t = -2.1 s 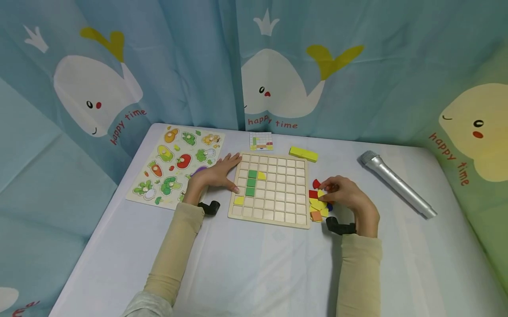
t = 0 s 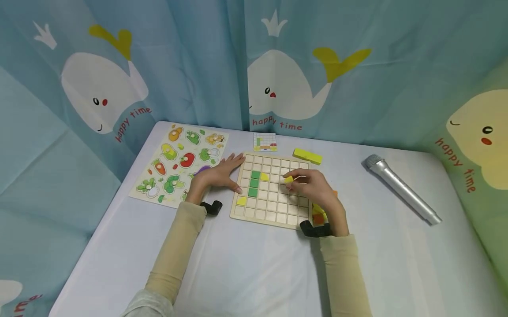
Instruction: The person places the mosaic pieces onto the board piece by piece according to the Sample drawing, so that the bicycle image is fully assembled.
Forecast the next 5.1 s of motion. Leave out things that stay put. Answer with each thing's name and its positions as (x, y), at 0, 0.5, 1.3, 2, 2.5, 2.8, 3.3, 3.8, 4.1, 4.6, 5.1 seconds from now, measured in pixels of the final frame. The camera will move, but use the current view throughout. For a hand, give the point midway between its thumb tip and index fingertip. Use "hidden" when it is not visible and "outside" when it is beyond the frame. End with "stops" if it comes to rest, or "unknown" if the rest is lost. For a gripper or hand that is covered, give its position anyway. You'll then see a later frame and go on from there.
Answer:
yellow quarter-circle tile: (289, 180) (273, 186) (253, 200) stops
right hand: (296, 182) (283, 186) (263, 197) (259, 200) (263, 196) (277, 198) (309, 201) (329, 207) (331, 210) (331, 210) (327, 210)

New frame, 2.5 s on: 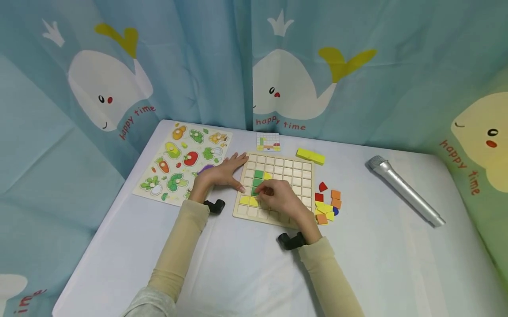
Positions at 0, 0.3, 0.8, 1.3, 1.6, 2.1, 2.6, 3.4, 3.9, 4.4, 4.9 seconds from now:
yellow quarter-circle tile: (321, 205) (321, 205) (321, 205) (321, 205) (322, 207) (322, 207) (321, 208) (310, 202) (291, 201) (271, 202) (252, 203)
right hand: (266, 195) (280, 197) (312, 201) (332, 207) (335, 211) (334, 211) (330, 211) (317, 204) (299, 202) (280, 201) (260, 201)

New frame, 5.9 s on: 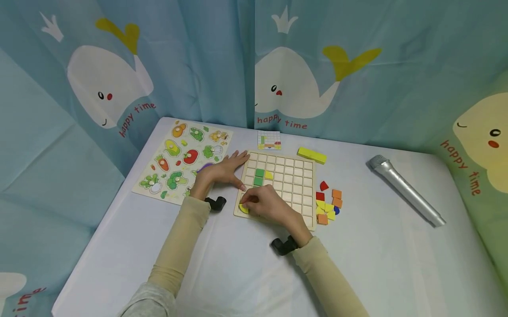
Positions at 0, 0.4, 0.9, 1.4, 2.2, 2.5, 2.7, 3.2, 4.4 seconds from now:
right hand: (252, 205) (252, 204) (252, 208) (253, 207) (277, 205) (295, 207) (306, 209) (329, 216) (343, 217)

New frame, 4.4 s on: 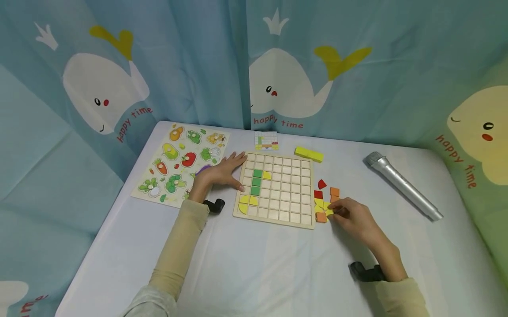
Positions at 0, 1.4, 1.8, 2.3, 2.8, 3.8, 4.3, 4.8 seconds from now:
yellow quarter-circle tile: (329, 211) (332, 210) (317, 208) (295, 205) (279, 203) (251, 209) stops
right hand: (340, 214) (342, 211) (327, 210) (306, 204) (289, 202) (265, 207) stops

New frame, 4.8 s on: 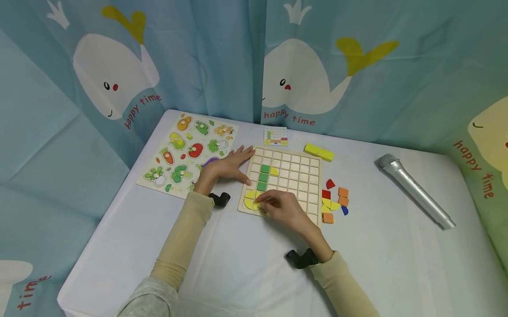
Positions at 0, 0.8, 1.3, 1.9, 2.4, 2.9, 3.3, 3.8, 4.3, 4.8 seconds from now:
orange square tile: (343, 192) (343, 192) (343, 192) (343, 192) (344, 192) (344, 193) (344, 189) (327, 185) (305, 188) (290, 188)
right hand: (270, 204) (285, 197) (321, 186) (354, 188) (356, 193) (357, 195) (356, 186) (339, 183) (319, 189) (304, 191)

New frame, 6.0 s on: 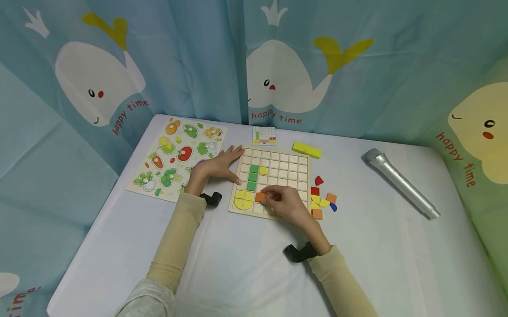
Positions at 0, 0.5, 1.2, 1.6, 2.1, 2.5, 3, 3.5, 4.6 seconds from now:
orange square tile: (331, 197) (331, 197) (331, 197) (331, 197) (331, 197) (331, 197) (331, 197) (332, 198) (320, 189)
right hand: (272, 199) (274, 199) (291, 191) (314, 185) (331, 191) (338, 193) (340, 197) (340, 199) (328, 189)

